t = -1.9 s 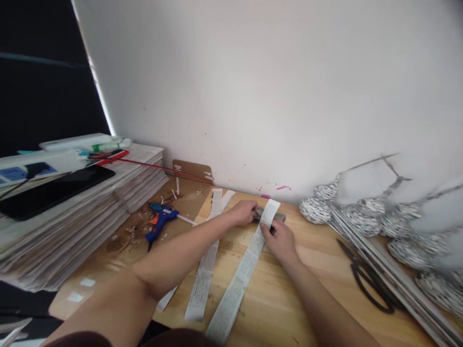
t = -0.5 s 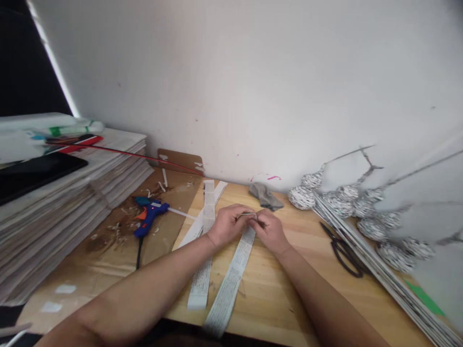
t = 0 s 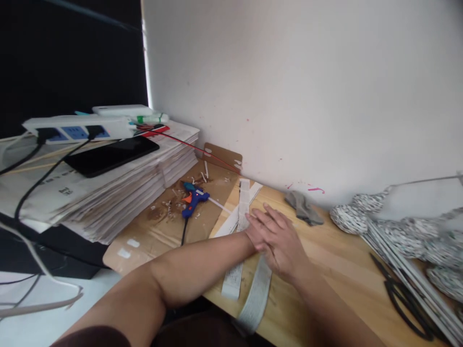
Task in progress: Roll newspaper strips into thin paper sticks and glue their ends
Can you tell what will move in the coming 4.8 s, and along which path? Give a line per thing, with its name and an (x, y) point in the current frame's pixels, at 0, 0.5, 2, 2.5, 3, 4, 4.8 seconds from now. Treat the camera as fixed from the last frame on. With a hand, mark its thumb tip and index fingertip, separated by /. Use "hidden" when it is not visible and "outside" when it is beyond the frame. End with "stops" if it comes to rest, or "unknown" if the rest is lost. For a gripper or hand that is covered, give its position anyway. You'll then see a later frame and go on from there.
newspaper strip with green print: (260, 284) (258, 294) (262, 268) (263, 262) (275, 236) (270, 266) (270, 269)
gray cloth: (303, 207) (303, 207) (303, 207) (303, 207) (303, 207) (307, 207) (319, 208)
left hand: (275, 232)/(291, 228) (290, 238)/(290, 239) (286, 228)/(293, 227) (284, 217)/(287, 216) (286, 210)/(285, 210) (289, 214)/(292, 217) (292, 217)/(290, 226)
right hand: (253, 247)/(246, 219) (184, 238)/(191, 247) unknown

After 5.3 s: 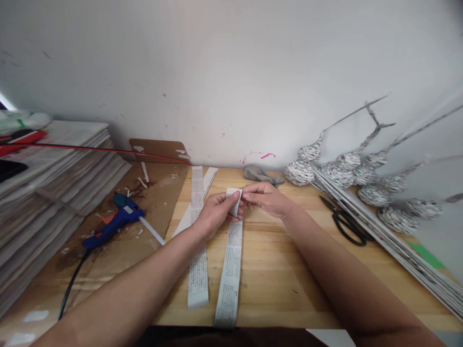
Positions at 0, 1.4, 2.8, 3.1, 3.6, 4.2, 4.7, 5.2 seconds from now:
left hand: (240, 192)/(243, 203) (243, 195)/(249, 203) (246, 199)/(247, 205) (243, 197)/(245, 204) (250, 204)/(248, 204) (249, 204)/(250, 210) (250, 208)/(251, 210) (251, 206)/(253, 211)
right hand: (243, 196)/(237, 201) (245, 192)/(242, 198) (238, 188)/(249, 196) (241, 184)/(243, 195) (239, 187)/(240, 194) (237, 191)/(244, 196) (236, 192)/(243, 197) (238, 193)/(240, 198)

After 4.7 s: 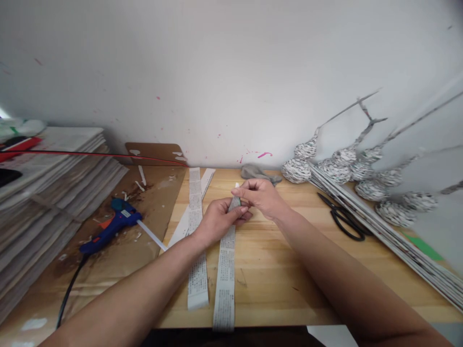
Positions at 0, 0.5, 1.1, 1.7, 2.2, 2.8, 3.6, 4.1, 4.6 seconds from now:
left hand: (248, 207)/(249, 209) (249, 205)/(252, 211) (250, 209)/(250, 215) (251, 209)/(253, 217) (251, 208)/(257, 215) (252, 210)/(256, 217) (252, 210)/(256, 217) (253, 212)/(257, 218) (254, 213)/(255, 221)

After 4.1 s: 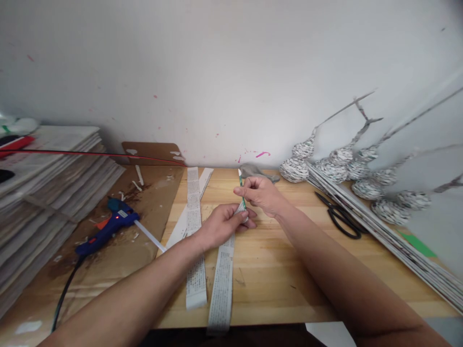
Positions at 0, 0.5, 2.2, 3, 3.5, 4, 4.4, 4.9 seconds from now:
right hand: (236, 188)/(246, 194) (237, 192)/(234, 198) unknown

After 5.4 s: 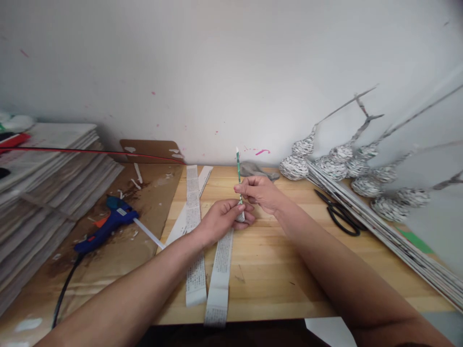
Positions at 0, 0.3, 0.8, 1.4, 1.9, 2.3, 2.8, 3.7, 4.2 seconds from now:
left hand: (249, 205)/(253, 211) (249, 206)/(252, 212) (250, 207)/(253, 212) (252, 210)/(253, 215) (251, 210)/(254, 215) (252, 211)/(255, 215) (251, 209)/(254, 214) (253, 212)/(256, 217) (254, 215)/(257, 217)
right hand: (234, 188)/(244, 192) (235, 189)/(238, 193) (237, 190)/(243, 195) (237, 193)/(237, 197) (236, 194)/(237, 200) (261, 176)/(264, 176) (248, 177)/(240, 183) (238, 195)/(241, 198) (238, 197)/(246, 197)

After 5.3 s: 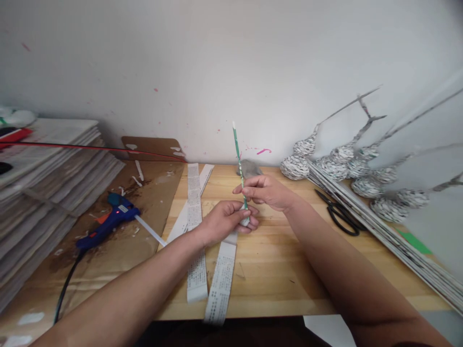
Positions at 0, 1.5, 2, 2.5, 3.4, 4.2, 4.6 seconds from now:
newspaper strip with green print: (229, 239) (228, 239) (226, 239) (226, 240) (243, 221) (247, 218) (248, 215)
right hand: (240, 191)/(240, 194) (241, 190)/(248, 194) (245, 185)/(250, 189) (245, 188)/(251, 191) (246, 190)/(250, 192) stops

